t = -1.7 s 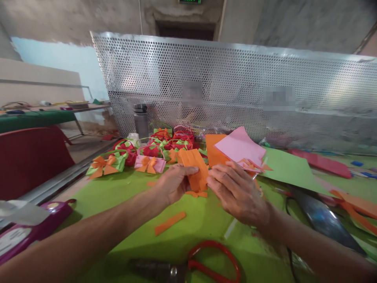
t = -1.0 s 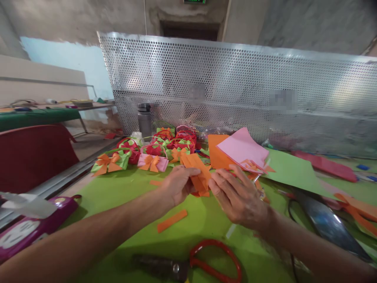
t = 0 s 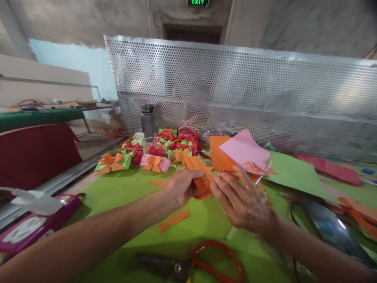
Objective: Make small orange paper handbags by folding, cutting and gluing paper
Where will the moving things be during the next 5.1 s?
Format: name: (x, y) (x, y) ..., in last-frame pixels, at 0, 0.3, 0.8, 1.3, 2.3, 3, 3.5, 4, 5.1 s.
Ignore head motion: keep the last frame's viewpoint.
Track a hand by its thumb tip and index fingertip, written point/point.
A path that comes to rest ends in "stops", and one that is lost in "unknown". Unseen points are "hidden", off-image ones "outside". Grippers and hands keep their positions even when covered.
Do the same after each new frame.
orange folded paper handbag: (201, 176) (202, 177) (212, 177) (206, 189) (209, 195) (211, 196) (212, 196) (201, 174) (202, 173)
yellow hot glue gun: hidden hidden (284, 233) (284, 233) (284, 233) (284, 233) (284, 233) (284, 233) (259, 201)
left hand: (204, 174)/(205, 172) (206, 175)/(208, 174) (201, 160)/(205, 152) (196, 173)/(211, 160) (207, 177)/(220, 173) (199, 177)/(218, 177) (202, 178)/(222, 178) (193, 162)/(204, 159) (201, 166)/(203, 172)
right hand: (219, 195)/(211, 185) (220, 197)/(212, 188) (231, 173)/(224, 173) (228, 185)/(219, 182) (229, 186)/(221, 183) (229, 182)/(222, 182) (229, 180)/(222, 182) (239, 162)/(237, 165) (269, 210)/(263, 199)

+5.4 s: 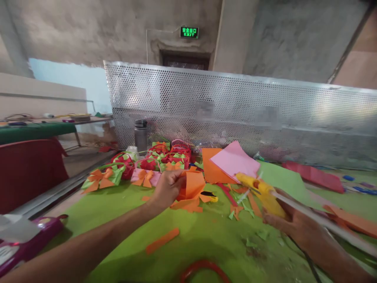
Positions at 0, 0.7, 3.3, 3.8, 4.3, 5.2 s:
orange folded paper handbag: (191, 186) (197, 195) (201, 207) (201, 207) (201, 206) (198, 196)
yellow hot glue gun: (265, 194) (242, 214) hidden (241, 221) (241, 221) (244, 205)
left hand: (193, 178)/(194, 184) (197, 187)/(200, 193) (197, 192)/(206, 194) (197, 193)/(205, 195) (196, 192)/(206, 192) (195, 186)/(202, 187)
right hand: (265, 206)/(263, 202) (243, 219)/(240, 221) unknown

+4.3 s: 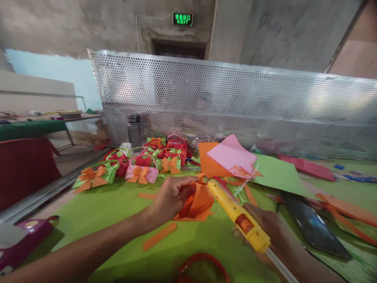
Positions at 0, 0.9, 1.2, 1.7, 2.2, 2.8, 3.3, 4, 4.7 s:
orange folded paper handbag: (197, 201) (194, 191) (198, 201) (202, 215) (201, 221) (202, 224) (202, 229) (202, 225) (203, 222)
yellow hot glue gun: (237, 214) (241, 198) (240, 206) (240, 205) hidden hidden hidden hidden hidden
left hand: (192, 187)/(202, 187) (191, 181)/(198, 182) (192, 185)/(199, 185) (195, 194)/(207, 196) (198, 200)/(212, 197) (199, 202)/(213, 204) (202, 207)/(212, 210) (202, 202)/(212, 204) (204, 205)/(203, 211)
right hand: (239, 225)/(247, 231) (261, 207)/(248, 189) (250, 206)/(247, 201) (217, 196)/(212, 195) (219, 201)/(213, 203) (220, 203)/(216, 210) (220, 206)/(211, 213) (220, 203)/(214, 211) (215, 199)/(210, 207)

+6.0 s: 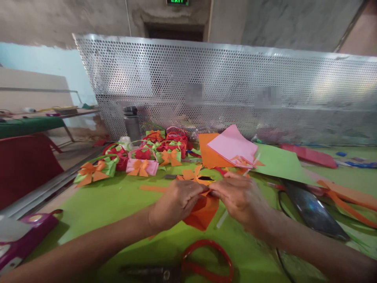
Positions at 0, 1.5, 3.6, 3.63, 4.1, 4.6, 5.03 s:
orange folded paper handbag: (203, 209) (201, 209) (198, 201) (199, 201) (197, 208) (199, 209) (200, 196)
left hand: (202, 193)/(208, 196) (194, 193)/(209, 183) unknown
right hand: (215, 187)/(209, 194) (216, 196)/(215, 203) (214, 182)/(212, 188) (213, 182)/(212, 188) (210, 188)/(206, 189) (214, 194)/(217, 206) (213, 177)/(210, 185)

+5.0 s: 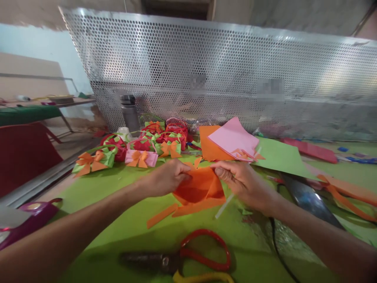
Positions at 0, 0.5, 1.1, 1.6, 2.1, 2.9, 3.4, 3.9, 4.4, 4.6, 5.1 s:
orange folded paper handbag: (200, 188) (197, 178) (194, 169) (199, 165) (198, 169) (203, 187) (203, 196) (203, 198) (204, 200) (204, 201) (206, 196)
right hand: (214, 170)/(210, 177) (216, 174)/(216, 147) (208, 177)/(202, 163) (212, 165)/(207, 172) (208, 168)/(202, 169) (208, 176)/(208, 180) (210, 179)/(220, 188) (209, 183)/(213, 193) (210, 183)/(212, 189) (211, 185)/(212, 190) (211, 178)/(211, 183)

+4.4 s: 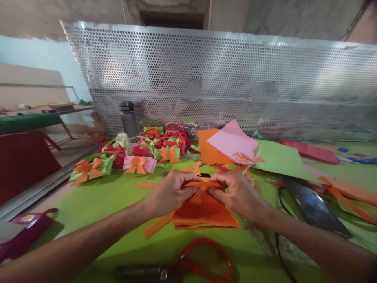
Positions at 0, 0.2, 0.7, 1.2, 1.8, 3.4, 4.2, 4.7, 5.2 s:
orange folded paper handbag: (203, 207) (204, 209) (206, 202) (206, 200) (202, 190) (202, 188) (205, 206) (205, 201) (205, 194)
left hand: (200, 190)/(208, 191) (200, 191)/(204, 195) (201, 189)/(199, 196) (200, 179)/(201, 189) (208, 209)/(209, 195) unknown
right hand: (210, 189)/(211, 195) (210, 191)/(212, 196) (210, 183)/(211, 189) (212, 181)/(211, 188) (218, 176)/(213, 175) (216, 174)/(208, 176) (208, 187)/(208, 192) (206, 185)/(207, 192) (208, 180)/(210, 190)

